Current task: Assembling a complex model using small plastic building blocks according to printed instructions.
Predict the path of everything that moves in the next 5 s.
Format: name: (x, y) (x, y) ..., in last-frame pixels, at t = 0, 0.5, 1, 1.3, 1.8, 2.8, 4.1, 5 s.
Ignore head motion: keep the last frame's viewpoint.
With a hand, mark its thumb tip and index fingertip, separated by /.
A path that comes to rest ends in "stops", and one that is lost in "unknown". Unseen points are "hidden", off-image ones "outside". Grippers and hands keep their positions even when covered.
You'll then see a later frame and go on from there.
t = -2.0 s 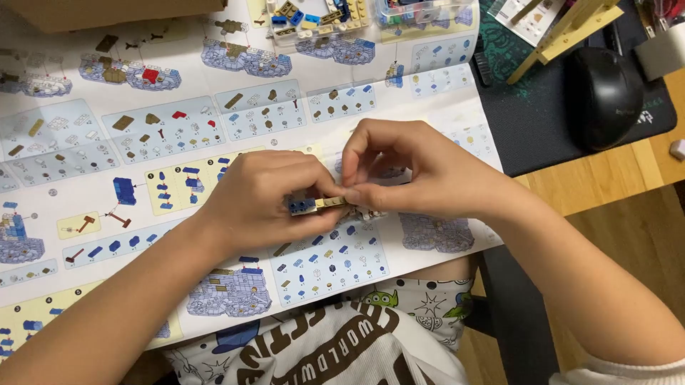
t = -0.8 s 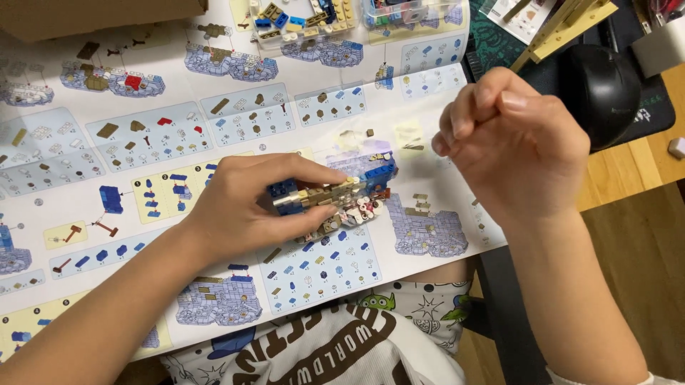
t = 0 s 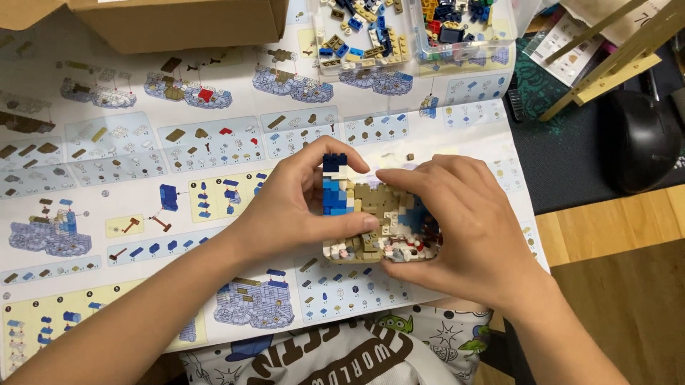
blue, tan and white block model: (377, 214) (374, 210) (351, 178) (349, 176) (346, 181) (314, 150) (317, 150) (321, 150)
left hand: (375, 222)/(363, 174) (371, 215)/(358, 170) (353, 187)/(345, 152) (347, 185)/(344, 154) (344, 185)/(340, 163) (318, 150)/(306, 126) (319, 149)/(309, 122) (325, 151)/(315, 126)
right hand: (380, 256)/(384, 176) (375, 250)/(383, 174) (472, 217)/(494, 157) (499, 210)/(492, 194) (489, 200)/(485, 195) (457, 204)/(450, 194) (465, 194)/(456, 189) (422, 192)/(424, 189)

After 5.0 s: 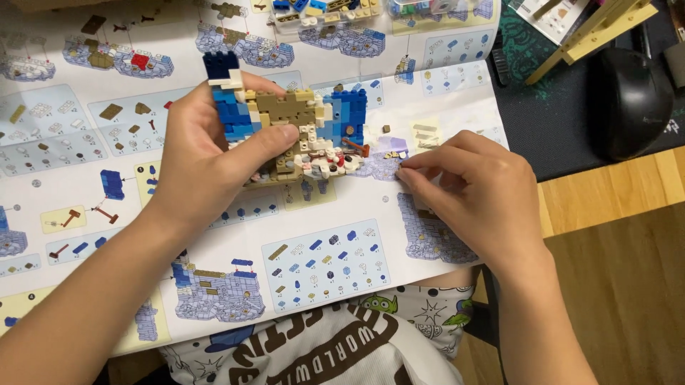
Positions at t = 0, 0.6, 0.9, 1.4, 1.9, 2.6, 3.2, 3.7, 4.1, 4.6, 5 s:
blue, tan and white block model: (289, 128) (316, 148) (316, 147) (311, 149) (313, 147) (303, 140) (289, 123) (290, 125) (295, 134) (313, 143) (312, 143)
tiny light tan block: (400, 173) (420, 171) (430, 169) (448, 167) (463, 161) (405, 169) stops
left hand: (293, 129)/(280, 100) (307, 143)/(312, 116) (308, 144)/(313, 117) (306, 145)/(310, 119) (306, 145)/(311, 119) (297, 136)/(297, 113) (279, 119)/(280, 96) (281, 118)/(283, 98) (287, 128)/(289, 107) (304, 140)/(308, 116) (303, 140)/(306, 117)
right hand: (406, 171)/(408, 168) (409, 182)/(410, 180) (413, 188)/(420, 190) (453, 168)/(454, 171) (465, 160)/(470, 159) (429, 171)/(431, 167) (418, 160)/(408, 158) (404, 152)/(401, 141) (423, 148)/(431, 153) (429, 144)/(422, 132) (421, 148)/(423, 129)

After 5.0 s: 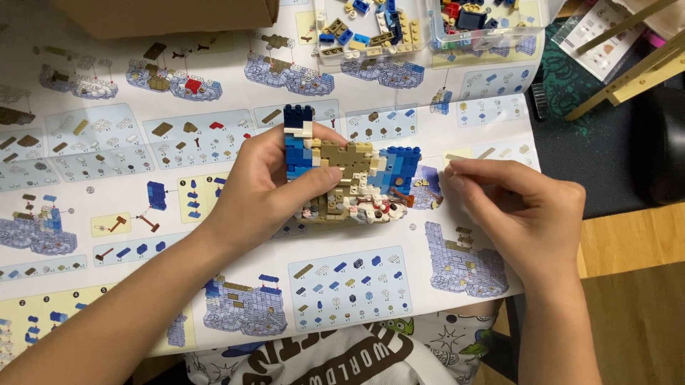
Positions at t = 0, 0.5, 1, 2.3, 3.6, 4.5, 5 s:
blue, tan and white block model: (347, 173) (346, 174) (343, 172) (314, 142) (319, 145) (342, 162) (337, 155)
left hand: (338, 171)/(343, 147) (336, 171)/(343, 146) (335, 171)/(342, 146) (307, 140)/(308, 113) (309, 143)/(310, 117) (333, 167)/(337, 133) (336, 164)/(330, 126)
right hand: (453, 182)/(457, 164) (467, 178)/(471, 169) (472, 170)/(477, 163) (445, 175)/(443, 168) (425, 153)/(421, 148) (436, 158)/(423, 142) (417, 160)/(422, 155)

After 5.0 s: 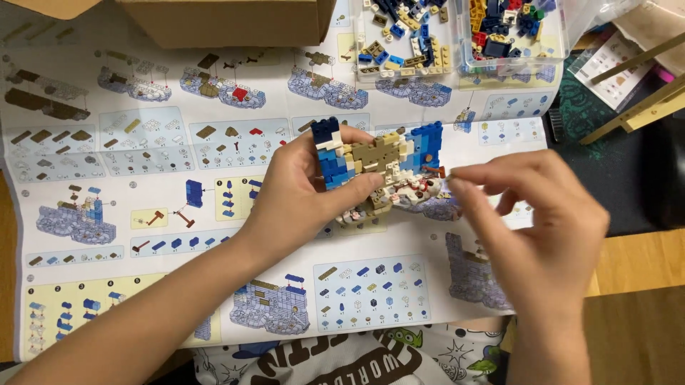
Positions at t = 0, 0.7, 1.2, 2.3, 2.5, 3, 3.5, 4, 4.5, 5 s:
blue, tan and white block model: (377, 171) (383, 175) (385, 175) (385, 174) (382, 173) (385, 185) (380, 186) (382, 192) (370, 177) (369, 175)
tiny dark tan square tile: (448, 176) (404, 169) (398, 173) (398, 174) hidden hidden hidden hidden hidden hidden
left hand: (376, 179)/(371, 143) (386, 188)/(380, 154) (388, 198)/(379, 159) (387, 188)/(381, 156) (381, 184)/(374, 147) (382, 190)/(377, 148) (386, 191)/(375, 146) (389, 192)/(376, 151) (376, 177)/(365, 139) (375, 175)/(363, 138)
right hand: (453, 179)/(458, 175) (407, 170)/(416, 161) (406, 170)/(410, 163) (403, 175)/(415, 164) (472, 178)/(484, 168) (536, 186)/(526, 175) (532, 188)/(517, 180) (531, 188)/(515, 181) (516, 194)/(504, 186) (474, 227)/(471, 214)

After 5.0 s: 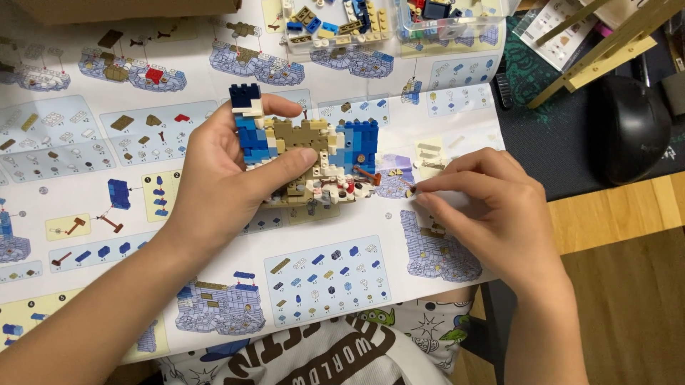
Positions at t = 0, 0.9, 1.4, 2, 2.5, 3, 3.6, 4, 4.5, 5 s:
blue, tan and white block model: (304, 154) (315, 163) (316, 168) (316, 168) (330, 163) (328, 167) (328, 176) (336, 181) stops
tiny light tan block: (412, 190) (417, 181) (393, 184) (347, 174) (347, 162) (344, 168) (350, 167) hidden hidden hidden
left hand: (309, 153)/(293, 114) (321, 164)/(305, 125) (320, 168)/(305, 131) (322, 170)/(306, 133) (331, 180)/(322, 143) (331, 175)/(318, 139) (330, 180)/(320, 143) (336, 185)/(328, 150) stops
right hand: (422, 200)/(419, 187) (425, 183)/(428, 174) (399, 190)/(427, 146) (348, 179)/(378, 160) (356, 166)/(393, 181) (355, 165)/(395, 172) (356, 170)/(385, 163) (364, 177)/(375, 151) (356, 186)/(351, 171) (388, 170)/(393, 167)

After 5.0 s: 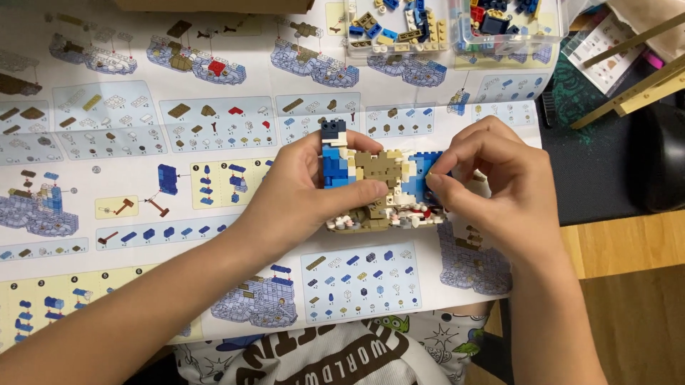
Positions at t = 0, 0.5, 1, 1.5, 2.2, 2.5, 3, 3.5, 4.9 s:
blue, tan and white block model: (381, 184) (379, 182) (377, 179) (381, 187) (386, 188) (386, 191) (386, 191) (386, 194) (383, 200)
tiny light tan block: hidden hidden (471, 143) (415, 181) (407, 189) (403, 194) hidden hidden hidden
left hand: (382, 189)/(377, 152) (379, 188)/(374, 150) (379, 185)/(374, 148) (384, 193)/(379, 155) (387, 194)/(383, 158) (388, 198)/(384, 162) (388, 196)/(382, 161) (388, 201)/(383, 168) (387, 197)/(381, 172)
right hand: (434, 177)/(441, 175) (460, 150)/(458, 125) (471, 148)/(478, 129) (419, 183)/(427, 170) (415, 186)/(414, 179) (409, 196)/(410, 183) (408, 195)/(421, 175) (407, 198)/(434, 178) (408, 203)/(415, 169)

